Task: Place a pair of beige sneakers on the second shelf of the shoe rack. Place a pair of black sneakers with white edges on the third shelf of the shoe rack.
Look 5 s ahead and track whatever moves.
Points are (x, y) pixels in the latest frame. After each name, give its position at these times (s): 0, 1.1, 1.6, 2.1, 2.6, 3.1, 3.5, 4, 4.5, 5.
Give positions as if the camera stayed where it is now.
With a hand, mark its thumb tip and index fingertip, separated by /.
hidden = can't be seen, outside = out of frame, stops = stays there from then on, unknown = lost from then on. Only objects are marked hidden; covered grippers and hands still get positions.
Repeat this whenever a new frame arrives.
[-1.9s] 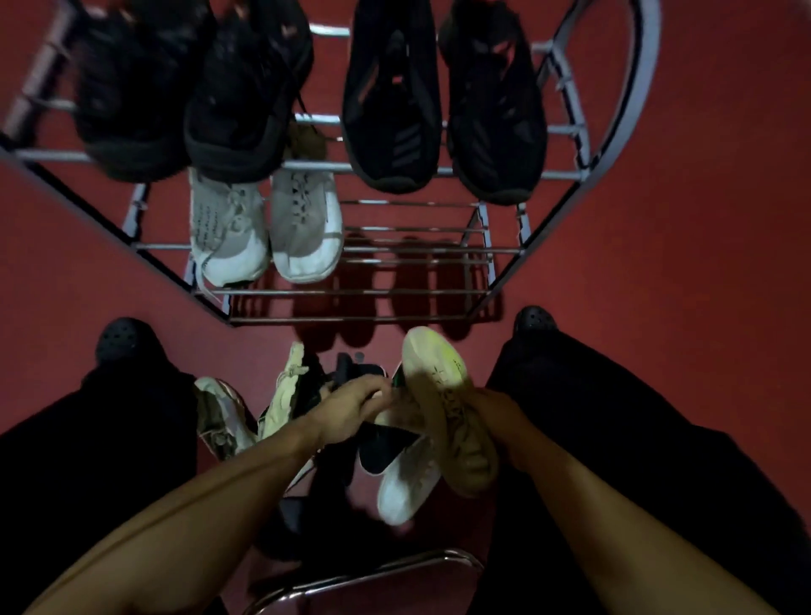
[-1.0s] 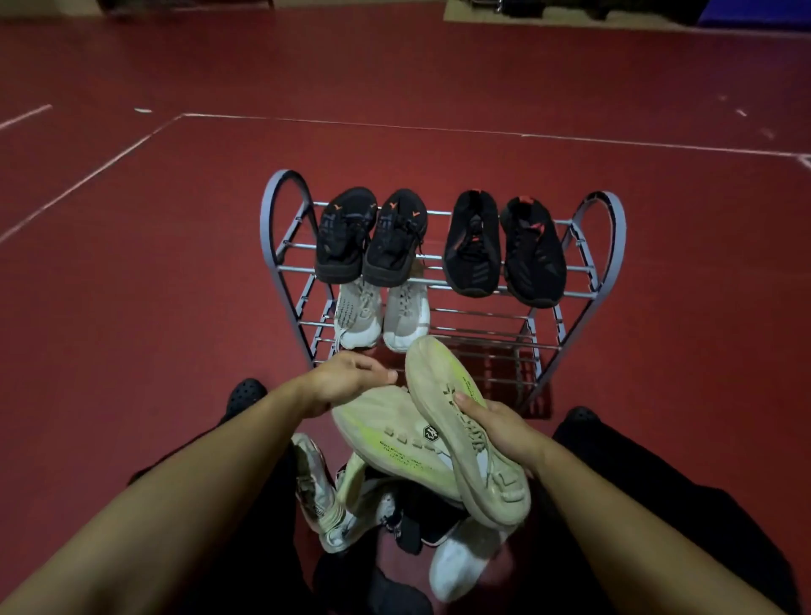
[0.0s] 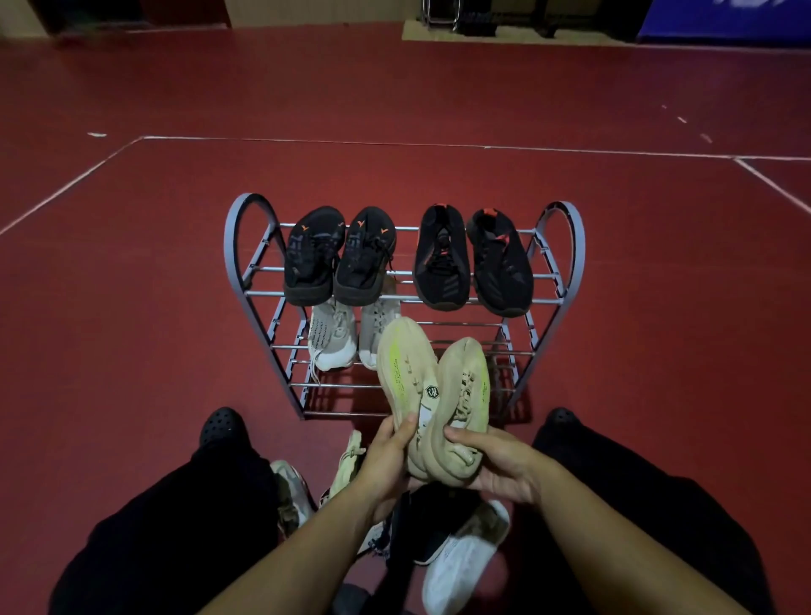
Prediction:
beige sneaker with lime stripe: (408, 380) (452, 340) (449, 339) stops
beige sneaker with lime stripe: (459, 408) (495, 345) (499, 344) (496, 335) stops
black sneaker with white pattern: (402, 530) (402, 530) (402, 530) (402, 530) (397, 511) (404, 519) (407, 465) (388, 481) (354, 542) (314, 570)
left hand: (418, 413)/(426, 414) (437, 339)/(431, 338) (435, 348)/(423, 339) (399, 453)/(391, 439) (365, 492)/(355, 489) (355, 488)/(346, 504) (366, 452)/(362, 474) (362, 444)/(355, 456) (346, 472)/(343, 468) (333, 495)/(329, 489)
right hand: (441, 438)/(431, 433) (497, 355)/(493, 355) (495, 358)/(505, 350) (455, 452)/(464, 437) (402, 491)/(400, 465) (402, 473)/(406, 471) (427, 451)/(427, 447) (428, 466)/(453, 436) (360, 532)/(371, 523) outside/(390, 597)

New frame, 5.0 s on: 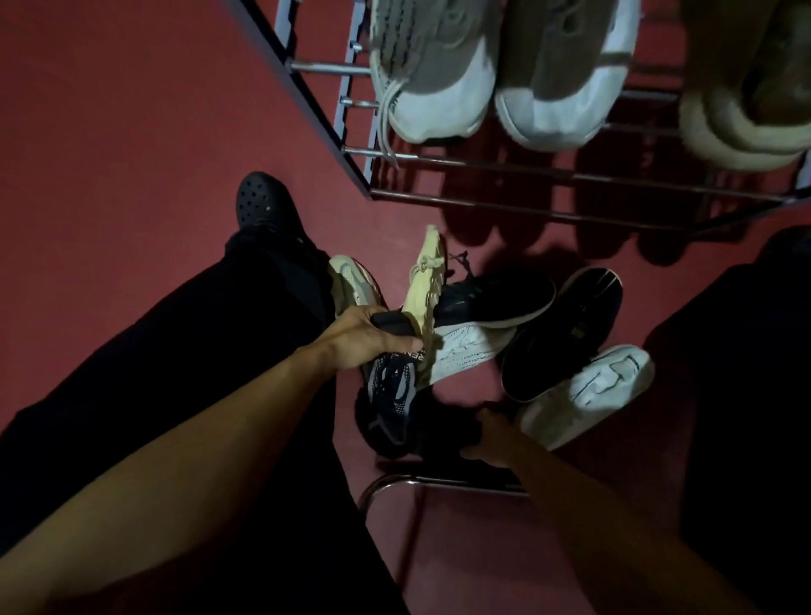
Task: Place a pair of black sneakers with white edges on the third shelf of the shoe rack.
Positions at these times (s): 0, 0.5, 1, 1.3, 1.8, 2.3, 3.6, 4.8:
black sneaker with white pattern: (393, 384) (404, 385) (453, 385) (428, 370) (402, 356) (393, 351) (443, 355) (432, 328)
black sneaker with white pattern: (441, 429) (449, 432) (549, 403) (492, 371) (464, 347) (459, 335) (529, 374) (561, 335)
left hand: (421, 346)/(415, 334) (426, 345)/(421, 330) (458, 324)/(443, 312) (461, 324)/(434, 308) (417, 309)/(386, 294) (390, 311)/(381, 304) (421, 337)/(425, 317) (383, 326)/(420, 328)
right hand: (458, 457)/(477, 420) (467, 451)/(480, 430) (567, 382)/(564, 394) (562, 329)/(546, 327) (468, 323)/(492, 304) (450, 327)/(478, 316) (548, 382)/(539, 341) (580, 397)/(576, 368)

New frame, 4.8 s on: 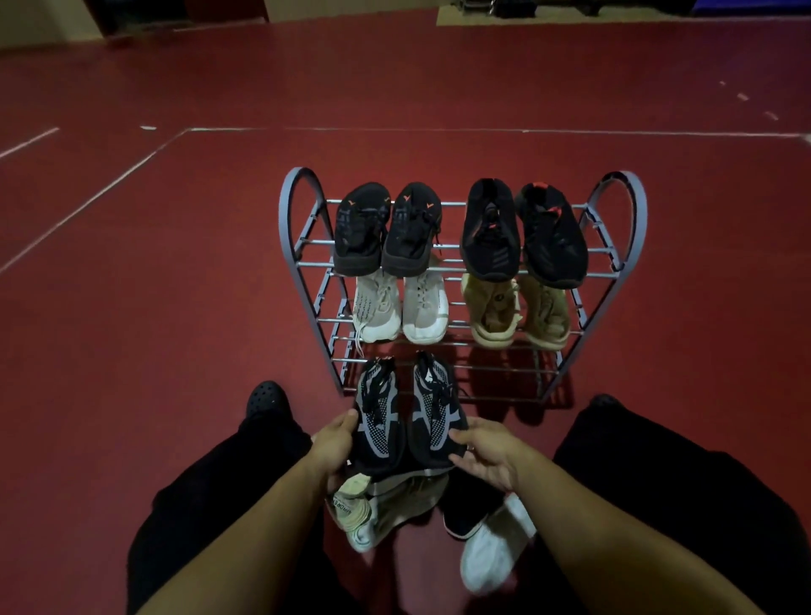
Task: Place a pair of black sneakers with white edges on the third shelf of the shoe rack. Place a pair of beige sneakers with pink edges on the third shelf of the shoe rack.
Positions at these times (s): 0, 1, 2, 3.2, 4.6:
black sneaker with white pattern: (378, 413) (384, 388) (380, 373) (378, 363) (378, 363)
black sneaker with white pattern: (435, 410) (425, 385) (428, 369) stops
beige sneaker with pink edges: (351, 498) (351, 498) (351, 498) (402, 456) (391, 483)
left hand: (354, 413)/(372, 420) (372, 367)/(377, 366) (383, 381)/(379, 369) (408, 458)/(398, 439) (370, 420)/(361, 437)
right hand: (447, 436)/(445, 426) (434, 388)/(431, 381) (422, 383)/(425, 382) (426, 447)/(433, 448) (384, 439)/(382, 454)

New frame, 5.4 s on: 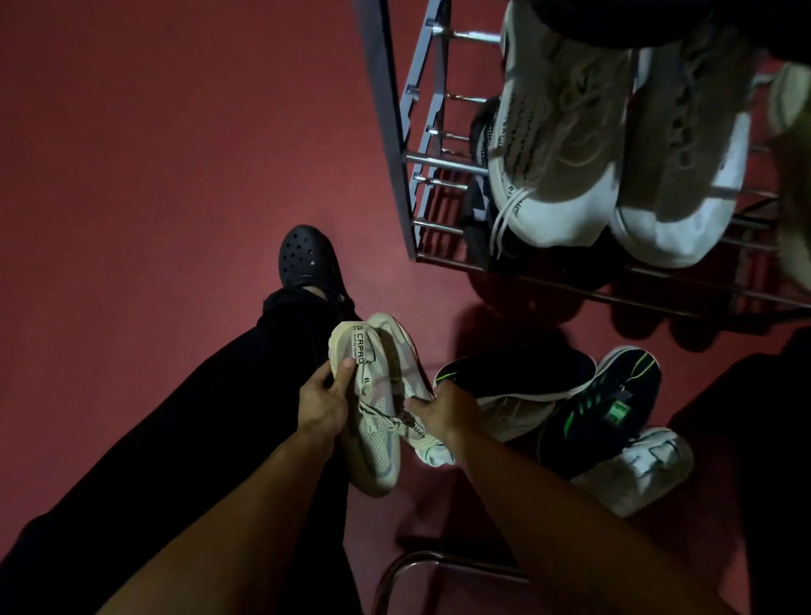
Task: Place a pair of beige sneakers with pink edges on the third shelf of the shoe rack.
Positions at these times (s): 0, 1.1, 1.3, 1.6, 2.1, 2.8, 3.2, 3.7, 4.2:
beige sneaker with pink edges: (365, 406) (482, 422) (530, 435) (574, 461) (635, 489) (684, 422) (710, 352) (689, 306) (673, 313)
beige sneaker with pink edges: (409, 387) (602, 392) (679, 414) (753, 498) (742, 521) outside outside (795, 328) (810, 340)
left hand: (350, 356)/(353, 355) (478, 345)/(488, 361) (545, 353)/(534, 376) (606, 389)/(586, 408) (658, 458)/(667, 421) (697, 408)/(695, 378) (728, 343)/(699, 328) (697, 289)/(674, 279) (674, 348)/(663, 327)
right hand: (405, 400)/(429, 404) (646, 359)/(633, 373) (760, 371)/(708, 375) outside/(775, 423) outside/(749, 411) (806, 480)/(752, 438) (799, 422)/(781, 367) (805, 341)/(774, 330) (751, 378)/(742, 361)

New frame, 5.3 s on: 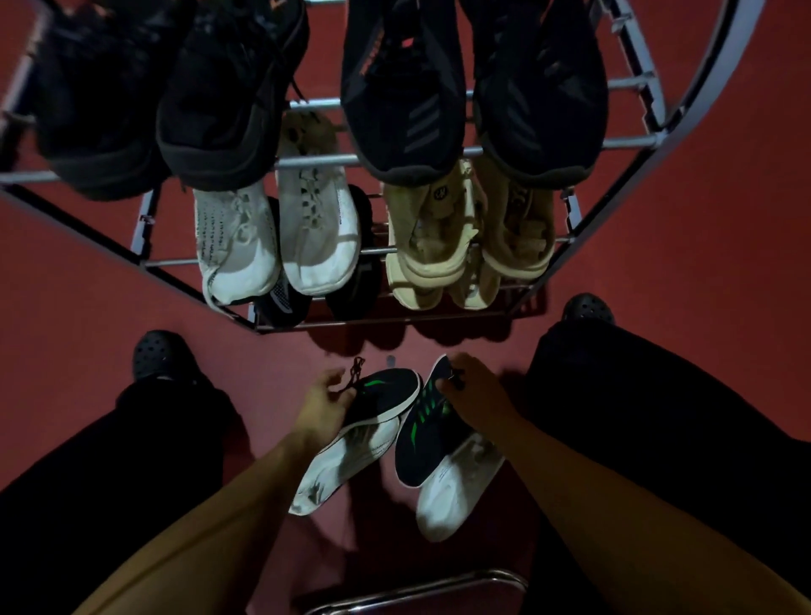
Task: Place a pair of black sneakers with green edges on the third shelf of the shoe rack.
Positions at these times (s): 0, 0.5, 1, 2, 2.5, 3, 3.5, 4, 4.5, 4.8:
black sneaker with green edges: (375, 398) (361, 403) (359, 411) (385, 420) (386, 430) (372, 438) (356, 434) (353, 438) (346, 432) (328, 435)
left hand: (351, 393)/(343, 374) (322, 427)/(305, 409) (297, 406)/(306, 435) (338, 456)/(336, 435) (354, 404)/(372, 418) (356, 394)/(370, 409) (339, 384)/(351, 403) (335, 387)/(350, 405) (326, 386)/(340, 404) (299, 390)/(319, 407)
right hand: (440, 383)/(447, 369) (404, 406)/(412, 376) (391, 415)/(408, 381) (384, 397)/(425, 385) (374, 423)/(377, 407) (426, 410)/(440, 402) (433, 391)/(471, 388) (425, 380)/(441, 394) (441, 401)/(451, 393) (455, 408)/(472, 354)

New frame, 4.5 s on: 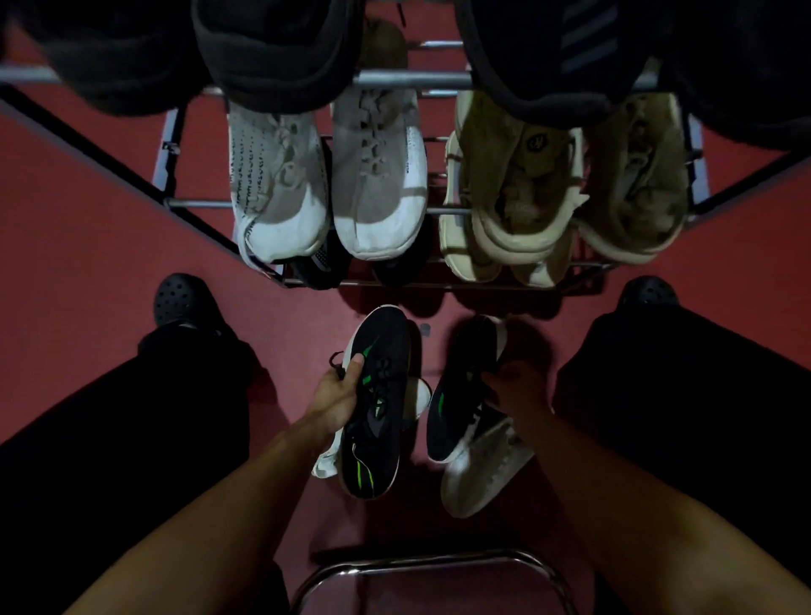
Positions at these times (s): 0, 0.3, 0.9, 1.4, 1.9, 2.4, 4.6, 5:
black sneaker with green edges: (375, 402) (358, 416) (318, 450) (269, 382) (261, 381) (315, 558) (346, 315) (347, 318)
black sneaker with green edges: (464, 389) (479, 411) (519, 428) (395, 477) (340, 430) (353, 514) (392, 308) (389, 302)
left hand: (363, 356)/(376, 377) (338, 361)/(357, 381) (296, 397)/(302, 405) (320, 376)/(276, 394) (354, 405)/(291, 411) (353, 451)/(339, 401) (329, 307)/(337, 302) (331, 336)/(349, 341)
right hand: (481, 381)/(494, 374) (507, 397)/(529, 338) (480, 440)/(500, 375) (353, 512)/(346, 457) (364, 509)/(347, 498) (358, 574)/(352, 508) (408, 306)/(410, 303) (388, 330)/(385, 324)

